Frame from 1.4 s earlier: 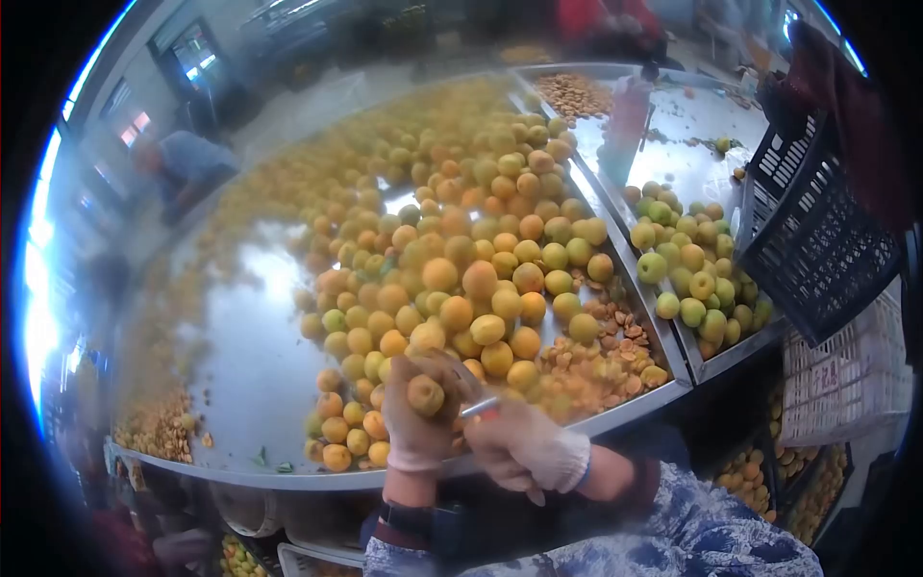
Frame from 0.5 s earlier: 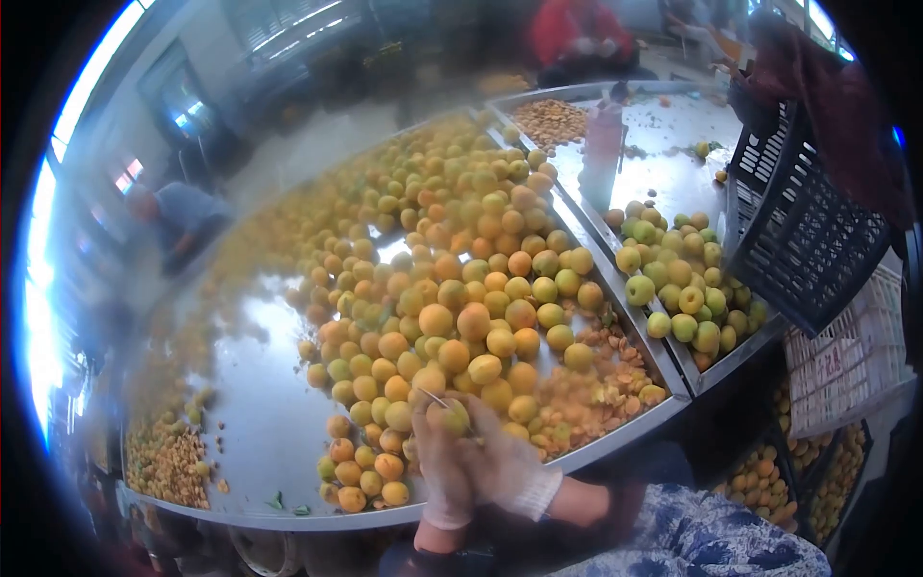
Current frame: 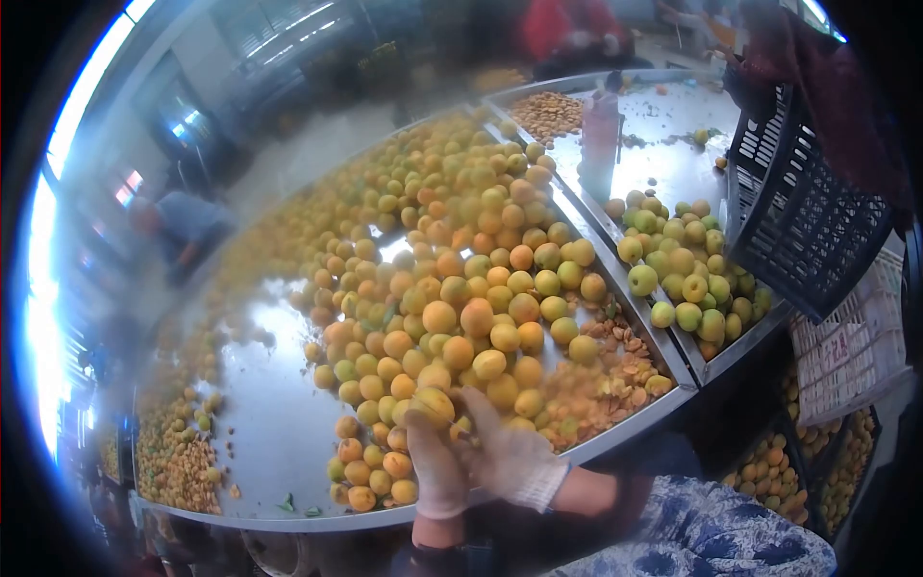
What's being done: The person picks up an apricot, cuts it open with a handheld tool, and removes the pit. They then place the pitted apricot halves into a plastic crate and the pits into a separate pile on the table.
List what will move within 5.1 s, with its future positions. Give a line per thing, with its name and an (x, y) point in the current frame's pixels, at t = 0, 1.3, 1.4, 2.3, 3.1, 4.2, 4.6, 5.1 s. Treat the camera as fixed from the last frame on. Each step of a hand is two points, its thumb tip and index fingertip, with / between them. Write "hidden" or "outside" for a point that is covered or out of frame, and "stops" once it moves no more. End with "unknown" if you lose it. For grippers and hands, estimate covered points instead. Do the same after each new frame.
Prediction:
red-handled pitting knife: (461, 430) (458, 435) (466, 436) (517, 446) hidden (629, 373) (646, 318) (654, 313)
yellow-orange apricot: (431, 410) (451, 424) (456, 422) (509, 427) (463, 452) (531, 427) (555, 416) (510, 389)
left hand: (401, 407)/(443, 387) (427, 418)/(445, 397) (456, 417)/(451, 403) (522, 440)/(506, 414) (426, 426)/(472, 437) (523, 404)/(516, 386) (554, 386)/(556, 411) (532, 394)/(517, 373)
right hand: (459, 447)/(470, 392) (470, 455)/(471, 414) (474, 453)/(477, 424) (517, 473)/(514, 469) (521, 416)/(515, 404) (609, 386)/(600, 380) (631, 311)/(619, 328) (637, 298)/(633, 309)

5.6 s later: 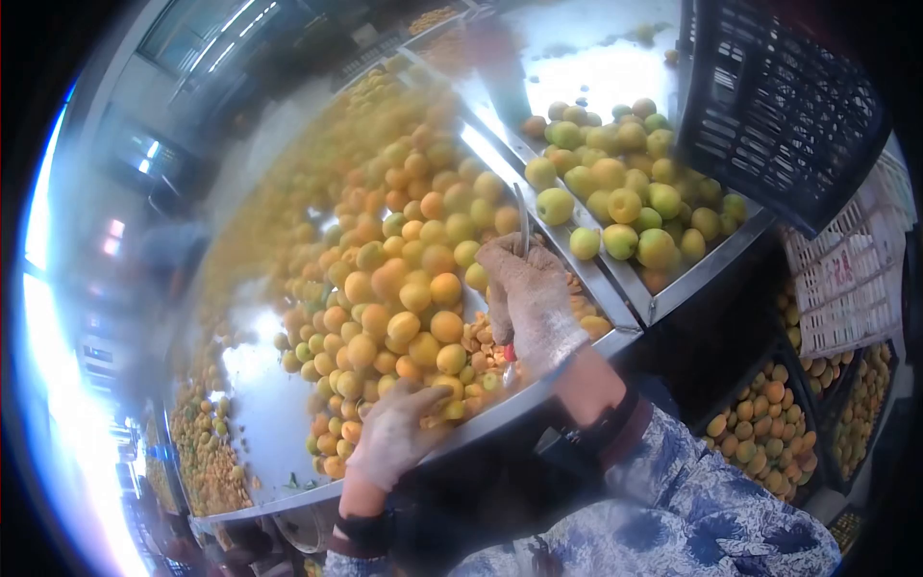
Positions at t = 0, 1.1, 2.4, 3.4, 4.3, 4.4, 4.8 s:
red-handled pitting knife: (521, 260) (560, 254) (398, 383) (395, 422) (389, 433) (387, 432) (391, 398)
green-yellow apricot: hidden hidden (387, 401) (381, 436) (358, 418) (355, 418) (367, 404)
left hand: (447, 431)/(446, 394) (269, 448)/(267, 433) (365, 384)/(386, 375) (377, 422)/(385, 409) (314, 401)/(355, 392) (311, 402)/(354, 392) (333, 413)/(364, 389)
right hand: (485, 245)/(489, 257) (571, 211)/(550, 243) (407, 408)/(402, 335) (403, 458)/(389, 438) (395, 452)/(406, 438) (394, 452)/(405, 436) (395, 425)/(413, 411)

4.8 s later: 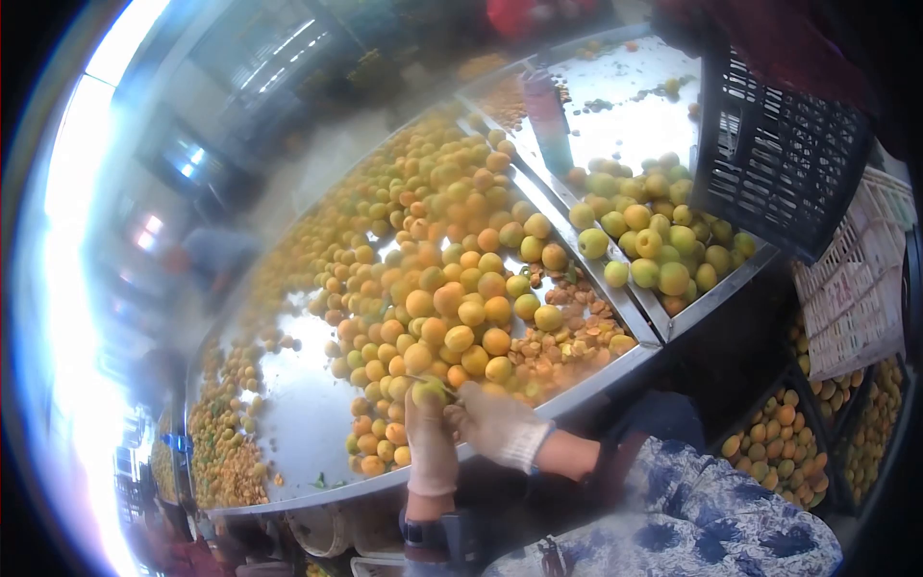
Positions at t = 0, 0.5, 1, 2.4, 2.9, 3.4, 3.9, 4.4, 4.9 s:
red-handled pitting knife: (448, 391) (448, 407) hidden (466, 402) (501, 398) (578, 315) (565, 374) (589, 309) (589, 307)
green-yellow apricot: (428, 392) (422, 396) (434, 401) (461, 401) (442, 399) (492, 418) (504, 427) (514, 434) (516, 435)
left hand: (400, 395)/(425, 382) (401, 396)/(417, 377) (429, 398)/(424, 376) (481, 404)/(470, 382) (458, 400)/(448, 370) (494, 399)/(498, 388) (505, 383)/(509, 367) (520, 413)/(516, 393) (525, 418)/(515, 390)
right hand: (450, 413)/(466, 406) (450, 424)/(466, 413) (451, 423)/(464, 412) (467, 418)/(461, 410) (472, 412)/(481, 415) (545, 300)/(538, 326) (522, 368)/(526, 378) (567, 293)/(552, 326) (572, 290)/(560, 326)

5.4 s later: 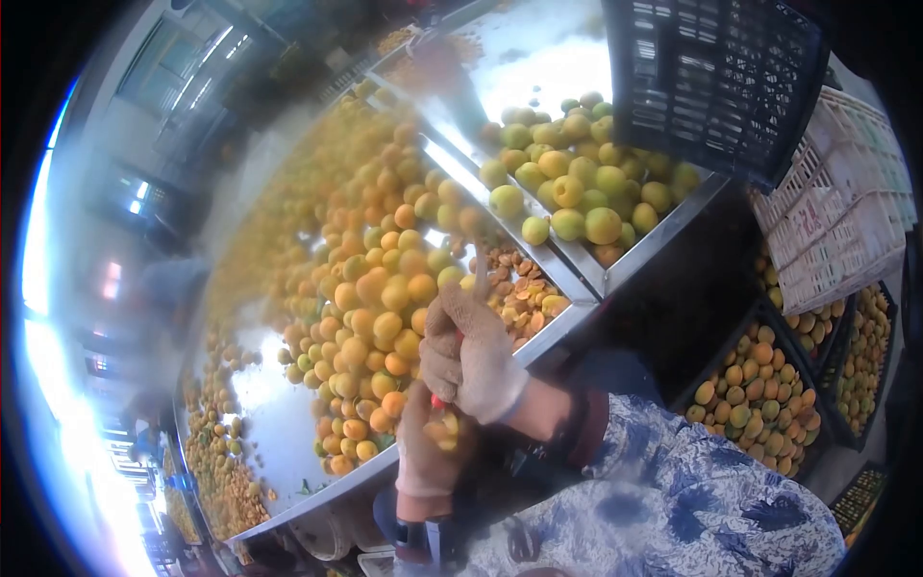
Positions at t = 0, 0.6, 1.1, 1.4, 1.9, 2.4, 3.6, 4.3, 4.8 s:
red-handled pitting knife: (475, 300) hidden hidden hidden (518, 240) (509, 250) (494, 218) (441, 342) (386, 468)
green-yellow apricot: (443, 431) (388, 385) (394, 367) (411, 361) (442, 351) hidden hidden hidden hidden
greenish apricot: (450, 280) (450, 280) (450, 280) (450, 280) (450, 280) (450, 280) (447, 256) (398, 385) (374, 483)
left hand: (407, 386)/(437, 393) (337, 366)/(394, 352) (404, 359)/(394, 352) (462, 351)/(448, 336) (452, 362)/(432, 345) (345, 523)/(321, 515) (468, 293)/(449, 270) (351, 368)/(399, 360) (329, 482)/(374, 462)
right hand: (459, 275)/(453, 324) (393, 396)/(397, 379) (420, 349)/(429, 340) (462, 259)/(483, 263) (483, 234)/(489, 244) (489, 230)/(490, 215) (484, 227)/(477, 234) (444, 370)/(435, 322) (402, 488)/(379, 431)

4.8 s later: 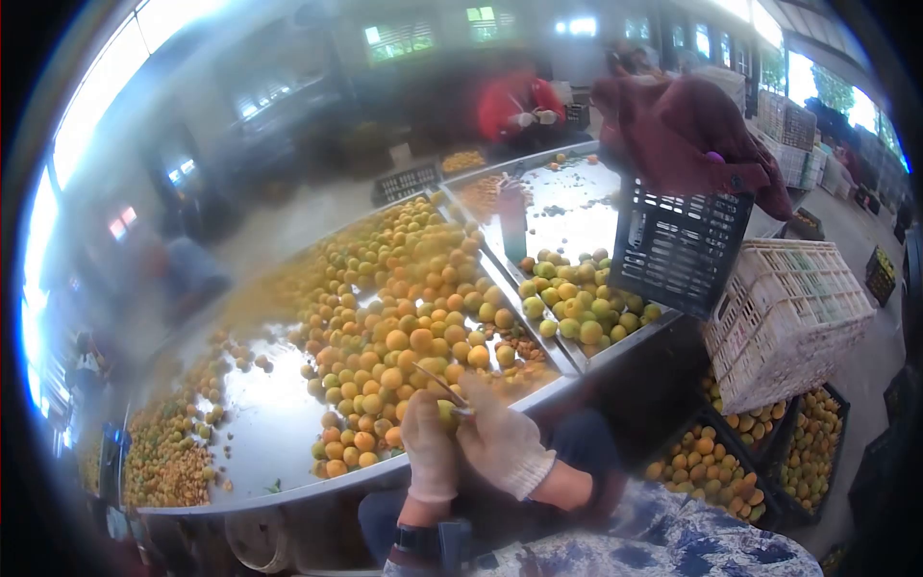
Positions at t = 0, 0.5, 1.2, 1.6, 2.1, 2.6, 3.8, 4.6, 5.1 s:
red-handled pitting knife: (460, 402) (432, 438) (421, 440) (409, 420) (424, 445) (432, 454) hidden hidden hidden
greenish apricot: (446, 414) (403, 459) (378, 443) (394, 436) (393, 438) (404, 435) (449, 446) (452, 458) (438, 441)
left hand: (425, 397)/(451, 401) (391, 438)/(410, 442) (351, 423)/(385, 412) (378, 423)/(403, 412) (392, 430)/(405, 424) (382, 426)/(409, 413) (454, 453)/(444, 415) (470, 466)/(451, 436) (430, 442)/(441, 427)
right hand: (463, 422)/(469, 374) (424, 458)/(420, 425) (421, 464)/(436, 408) (423, 458)/(438, 410) (416, 462)/(434, 413) (426, 467)/(442, 415) (447, 450)/(452, 434) (454, 466)/(452, 453) (444, 456)/(445, 437)

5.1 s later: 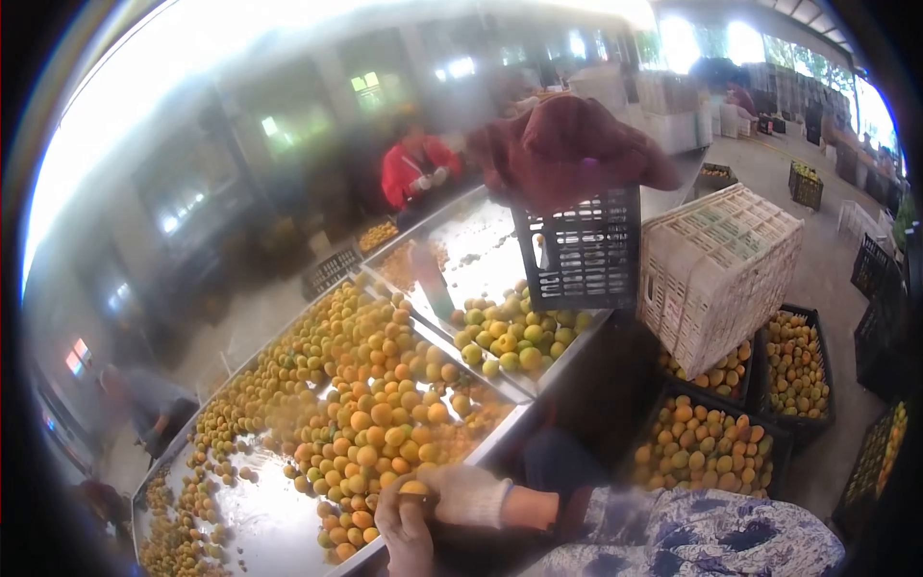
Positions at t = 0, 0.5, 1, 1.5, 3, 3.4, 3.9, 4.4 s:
red-handled pitting knife: hidden (441, 469) (462, 433) (469, 412) (441, 437) (500, 409) (490, 402) (485, 402)
greenish apricot: (414, 492) (411, 498) (421, 506) (451, 508) (354, 530) hidden hidden hidden
left hand: (408, 494)/(415, 480) (395, 488)/(414, 487) (397, 493)/(421, 485) (418, 489)/(454, 492) (324, 516)/(343, 516) outside (431, 394)/(415, 387) (433, 404)/(428, 390)
right hand: (428, 505)/(423, 489) (416, 481)/(406, 481) (433, 426)/(421, 428) (435, 420)/(422, 428) (437, 448)/(437, 432) (492, 392)/(486, 386) (485, 404)/(470, 398) (482, 409)/(477, 408)

